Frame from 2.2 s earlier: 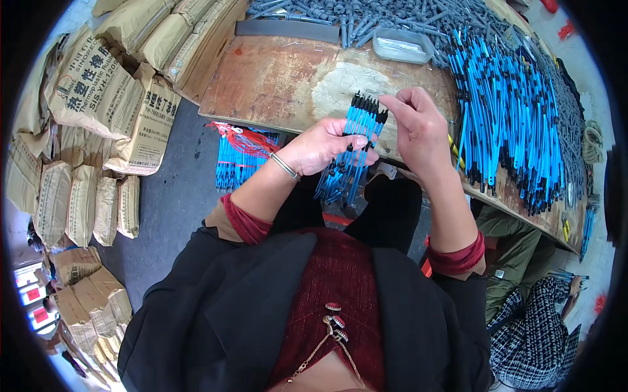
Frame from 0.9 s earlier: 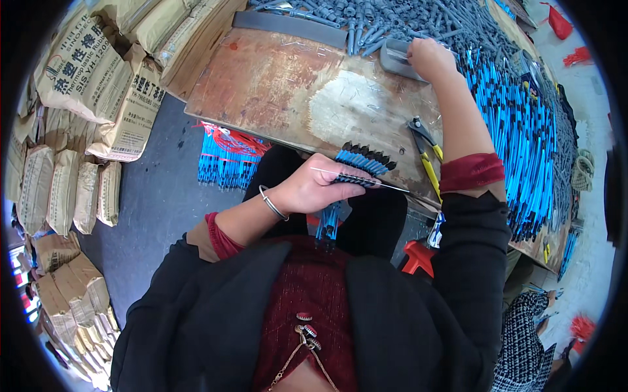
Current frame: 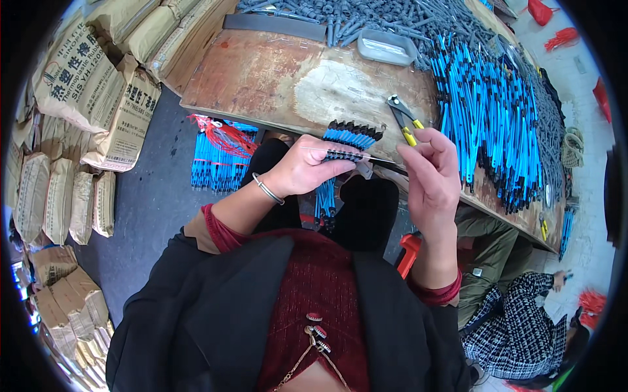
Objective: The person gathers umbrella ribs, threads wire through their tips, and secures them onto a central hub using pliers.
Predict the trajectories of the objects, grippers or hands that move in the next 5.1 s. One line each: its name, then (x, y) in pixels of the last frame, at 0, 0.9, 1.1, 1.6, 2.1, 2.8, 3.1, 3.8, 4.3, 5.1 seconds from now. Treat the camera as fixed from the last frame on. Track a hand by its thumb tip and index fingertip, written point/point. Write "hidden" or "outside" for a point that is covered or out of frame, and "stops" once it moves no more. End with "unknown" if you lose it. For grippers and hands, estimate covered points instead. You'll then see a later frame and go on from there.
bundle of blue and black umbrella ribs: (341, 160) (341, 156) (341, 156) (342, 154) (340, 154) (338, 154) (336, 151) (337, 154) (332, 153) (327, 152)
thin metal wire: (353, 156) (354, 150) (354, 148) (359, 146) (354, 144) (346, 142) (343, 140) (342, 144) (335, 144) (330, 146)
thin metal wire: hidden hidden (391, 126) (380, 125) (377, 124) (366, 122) (356, 118) (346, 120) (345, 121) (337, 124)
right hand: (411, 160)/(408, 150) (416, 157)/(405, 136) (413, 151)/(405, 133) (419, 154)/(409, 134) (415, 150)/(407, 133) (394, 136)/(393, 128) (392, 132)/(388, 122) (371, 138)/(371, 120) (374, 135)/(360, 111) (361, 140)/(354, 116)

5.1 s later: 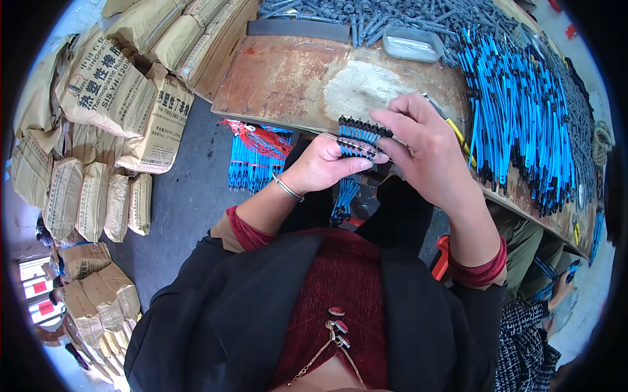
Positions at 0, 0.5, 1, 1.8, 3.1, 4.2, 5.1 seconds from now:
bundle of blue and black umbrella ribs: (356, 155) (362, 159) (362, 152) (359, 87) (359, 186) (362, 193) (347, 180)
thin metal wire: (360, 149) (363, 153) hidden hidden (348, 241) (354, 242) (336, 221)
thin metal wire: (365, 126) (366, 128) (368, 118) hidden (374, 202) (380, 205) (358, 188)
left hand: (367, 166)/(377, 162) (372, 169)/(386, 160) (373, 160)/(385, 155) (377, 60)/(385, 53) (347, 207)/(365, 196) (352, 206)/(361, 205) (349, 196)/(369, 194)
right hand: (389, 142)/(380, 119) (384, 142)/(380, 121) (398, 126)/(395, 111) (496, 111)/(497, 87) (428, 103)/(422, 93) (421, 144)/(414, 133) (403, 119)/(395, 111)

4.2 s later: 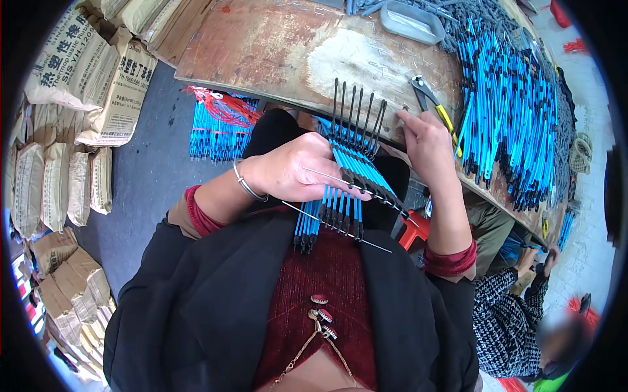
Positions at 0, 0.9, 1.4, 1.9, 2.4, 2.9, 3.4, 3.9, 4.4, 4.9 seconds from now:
bundle of blue and black umbrella ribs: (345, 176) (333, 163) (329, 155) (329, 148) (325, 145) (327, 146) (324, 146) (325, 148) (324, 142) (339, 232)
thin metal wire: (336, 229) (318, 209) (320, 196) (325, 193) (321, 185) (320, 184) (321, 183) (318, 181) (318, 172) (311, 306)
thin metal wire: (365, 190) (344, 173) (345, 159) (349, 157) (342, 148) (343, 145) (343, 148) (343, 149) (339, 136) (330, 305)
left hand: (334, 191)/(344, 189) (334, 182)/(356, 180) (332, 178)/(348, 175) (333, 176)/(350, 171) (332, 173)/(349, 168) (332, 173)/(348, 165) (328, 172)/(346, 166) (326, 174)/(345, 166) (327, 170)/(343, 162) (321, 254)/(340, 255)
right hand: (409, 125)/(402, 113) (391, 96)/(383, 87) (382, 85)/(378, 78) (385, 85)/(380, 78) (376, 80)/(373, 74) (371, 78)/(358, 61) (375, 82)/(346, 72) (378, 81)/(359, 75) (366, 77)/(346, 70) (363, 152)/(342, 143)

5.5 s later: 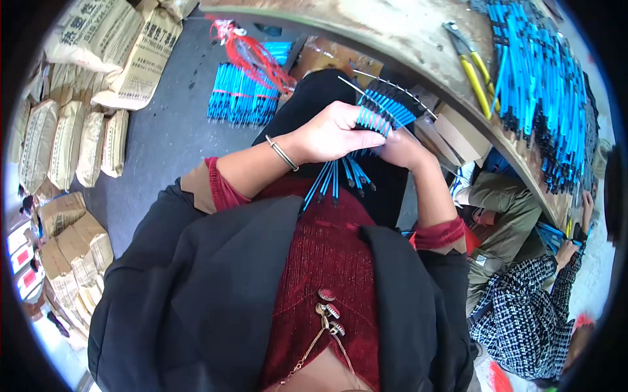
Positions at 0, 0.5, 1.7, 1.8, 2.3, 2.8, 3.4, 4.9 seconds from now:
bundle of blue and black umbrella ribs: (365, 137) (375, 119) (367, 103) (368, 107) (365, 97) (365, 102) (369, 101) (365, 98)
thin metal wire: (376, 104) (398, 84) hidden hidden hidden hidden hidden hidden
thin metal wire: (397, 88) (403, 77) (395, 66) (393, 69) (387, 61) (382, 76) (386, 74) (386, 61)
left hand: (379, 145)/(391, 140) (385, 133)/(396, 113) (368, 55)/(376, 37) (364, 50)/(373, 31) (353, 47)/(359, 48) (348, 39)/(360, 22) outside (359, 56)/(367, 20)
right hand: (367, 140)/(360, 122) (361, 113)/(393, 100) (355, 89)/(380, 78) (353, 88)/(377, 79) (349, 94)/(368, 79) (358, 93)/(366, 86) (360, 88)/(369, 84) (354, 82)/(372, 75)

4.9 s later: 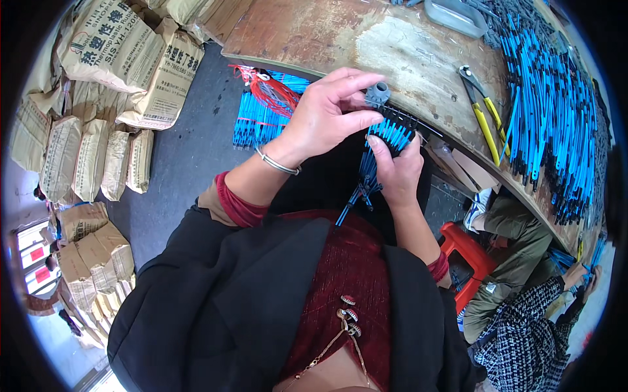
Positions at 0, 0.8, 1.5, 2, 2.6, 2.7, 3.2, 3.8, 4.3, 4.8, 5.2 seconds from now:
thin metal wire: (402, 115) (396, 114) (388, 108) (401, 112) (400, 110) (400, 112) (403, 107) (404, 105) (402, 108) stops
left hand: (377, 120)/(385, 82) (366, 123)/(369, 87) (367, 120)/(364, 88) (380, 116)/(382, 82) (380, 112)/(395, 83) (381, 102)/(394, 82) (379, 73)/(385, 70) (384, 89)/(389, 73) (371, 108)/(387, 76) (378, 113)/(384, 74) (377, 118)/(380, 84)
right hand: (373, 137)/(389, 128) (374, 139)/(385, 130) (372, 133)/(384, 124) (367, 136)/(393, 120) (368, 135)/(390, 119) (366, 135)/(389, 120) (375, 131)/(393, 121) stops

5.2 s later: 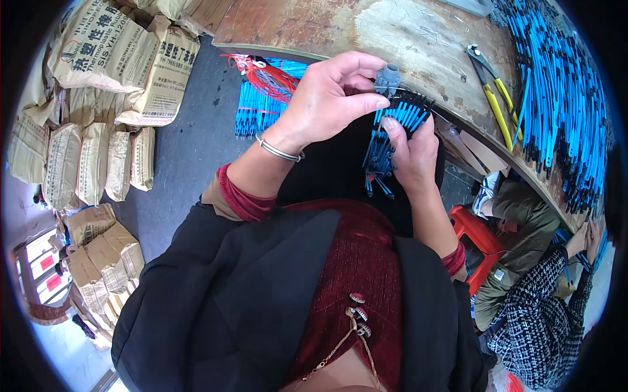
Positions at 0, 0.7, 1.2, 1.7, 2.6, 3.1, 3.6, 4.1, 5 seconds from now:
bundle of blue and black umbrella ribs: (392, 132) (392, 130) (390, 131) (389, 132) (388, 132) (385, 125) (382, 130) (380, 134) (380, 146)
thin metal wire: (408, 92) (409, 91) (406, 94) (408, 95) (402, 93) (393, 84) (401, 83) (393, 93) (394, 104)
gray plastic umbrella hub: (388, 79) (388, 76) (384, 75) (385, 77) (380, 82) (378, 76) (379, 80) (375, 88) (390, 95)
left hand: (382, 102)/(385, 65) (384, 99)/(388, 60) (376, 93)/(388, 59) (382, 100)/(392, 58) (379, 103)/(380, 69) (375, 96)/(376, 64) (374, 104)/(382, 67) (366, 112)/(381, 75) (376, 114)/(391, 86)
right hand: (387, 119)/(402, 106) (373, 120)/(404, 101) (374, 119)/(404, 103) (373, 120)/(403, 101) (381, 117)/(399, 107) (380, 109)/(399, 99) (388, 108)/(393, 98) (384, 114)/(377, 113) (387, 119)/(375, 110)

